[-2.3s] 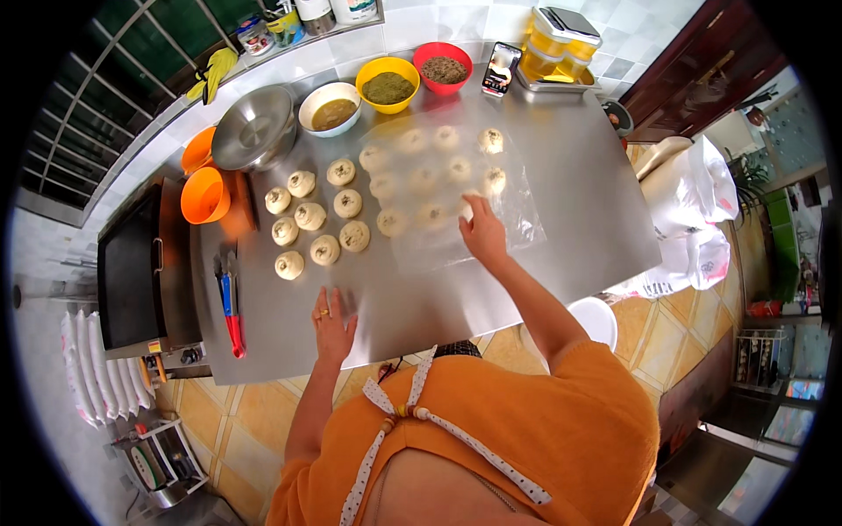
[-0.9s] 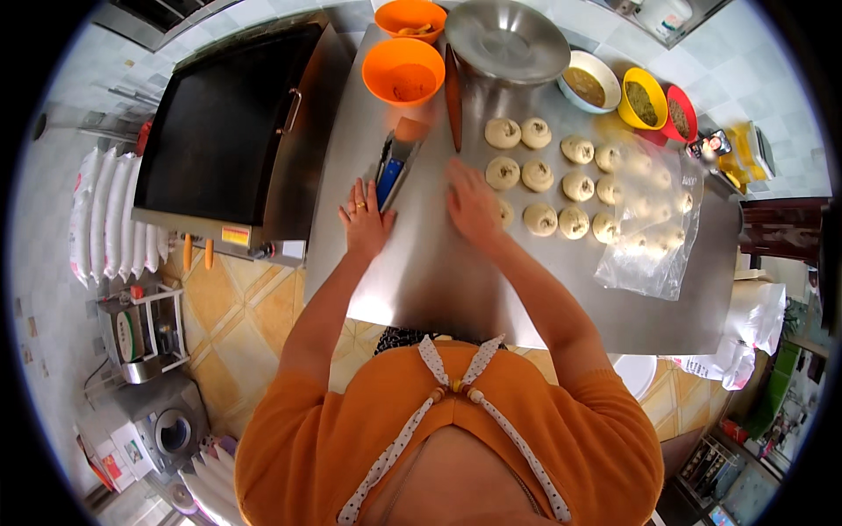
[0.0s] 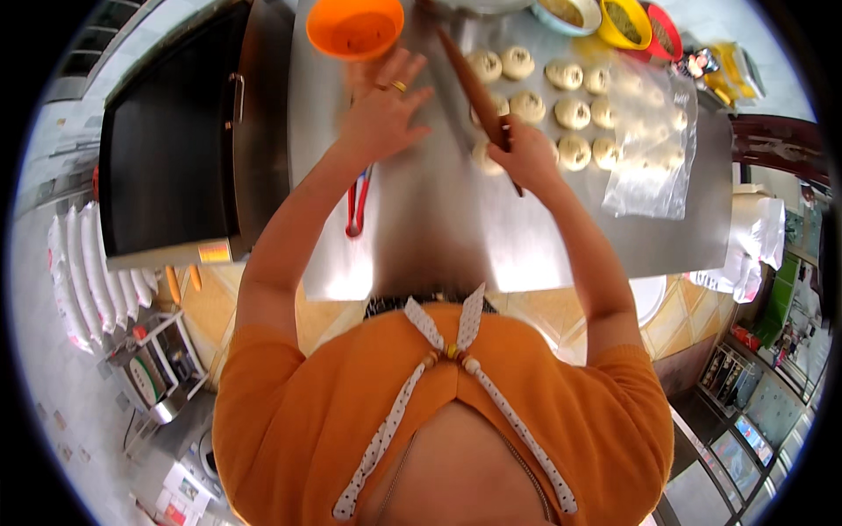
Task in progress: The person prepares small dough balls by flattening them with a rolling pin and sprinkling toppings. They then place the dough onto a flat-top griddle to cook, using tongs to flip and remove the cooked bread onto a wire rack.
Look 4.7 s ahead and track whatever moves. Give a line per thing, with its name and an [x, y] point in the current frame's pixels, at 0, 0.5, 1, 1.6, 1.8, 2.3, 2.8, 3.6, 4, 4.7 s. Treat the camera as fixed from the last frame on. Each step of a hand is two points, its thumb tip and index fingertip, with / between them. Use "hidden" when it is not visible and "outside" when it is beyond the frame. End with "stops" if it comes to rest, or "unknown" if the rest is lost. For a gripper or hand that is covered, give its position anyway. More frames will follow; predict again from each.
wooden rolling pin: [480, 105] [565, 209] [530, 223] [527, 214] [532, 207] [532, 202] [537, 214] [532, 216] [535, 215] [539, 213]
seasoned dough piece: [483, 66] [483, 66] [483, 66] [466, 64] [463, 102] [461, 217] stops
coiled dough ball: [492, 108] [492, 108] [492, 108] [492, 108] [492, 108] [492, 108] [492, 108] [469, 70] [477, 68] [477, 68]
coiled dough ball: [488, 156] [488, 156] [488, 156] [488, 156] [488, 156] [488, 156] [488, 156] [488, 156] [493, 154] [465, 118]
left hand: [424, 126]/[429, 86] [474, 232]/[470, 188] [468, 78]/[445, 39] [469, 71]/[461, 52] [456, 113]/[453, 88] [454, 219]/[448, 189] [467, 118]/[443, 91] [474, 73]/[463, 48] [491, 171]/[490, 137] [461, 185]/[461, 139]
right hand: [491, 147]/[503, 128] [565, 254]/[577, 239] [561, 240]/[561, 221] [544, 233]/[559, 214] [548, 229]/[563, 214] [544, 223]/[559, 210] [555, 233]/[565, 219] stops

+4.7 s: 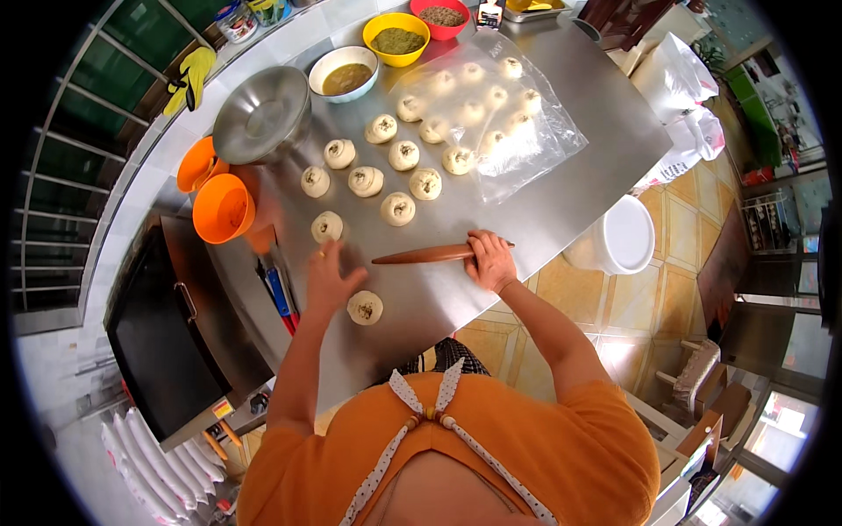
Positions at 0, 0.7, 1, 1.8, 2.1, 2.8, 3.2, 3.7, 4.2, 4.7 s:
wooden rolling pin: [441, 252] [438, 249] [436, 249] [437, 251] [438, 248] [441, 253] [435, 256] [433, 252] [384, 304] [365, 278]
left hand: [362, 276]/[339, 243] [378, 314]/[363, 288] [377, 316]/[365, 291] [378, 281]/[364, 259] [368, 273]/[363, 256] [383, 278]/[357, 258] [390, 278]/[362, 255] [391, 279]/[362, 257] [352, 294]/[326, 276] [331, 252]/[299, 239]
right hand: [470, 259]/[470, 241] [465, 255]/[468, 236] [463, 255]/[466, 237] [470, 257]/[468, 237] [472, 253]/[471, 236] [474, 255]/[473, 239] [462, 259]/[453, 237] [460, 260]/[449, 240] [386, 303]/[378, 272] [360, 261]/[358, 225]

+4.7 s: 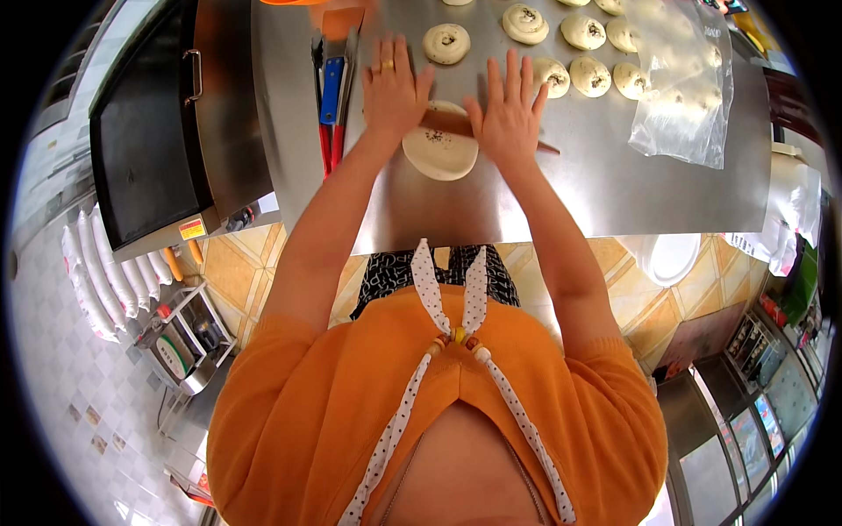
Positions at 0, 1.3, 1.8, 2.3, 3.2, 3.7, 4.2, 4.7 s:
wooden rolling pin: [460, 125] [460, 214] [456, 189] [463, 171] [457, 230] [466, 167] [475, 145] [459, 223]
seasoned dough piece: [439, 142] [444, 164] [443, 157] [443, 157] [450, 164] stops
left hand: [433, 73]/[400, 38] [420, 150]/[403, 144] [420, 154]/[402, 111] [424, 138]/[399, 96] [459, 147]/[443, 140] [433, 119]/[408, 80] [444, 85]/[410, 45] [437, 151]/[429, 120]
right hand: [468, 103]/[493, 65] [492, 228]/[488, 205] [454, 202]/[475, 157] [465, 178]/[486, 136] [491, 235]/[486, 217] [486, 161]/[514, 128] [498, 139]/[533, 107] [495, 229]/[488, 212]

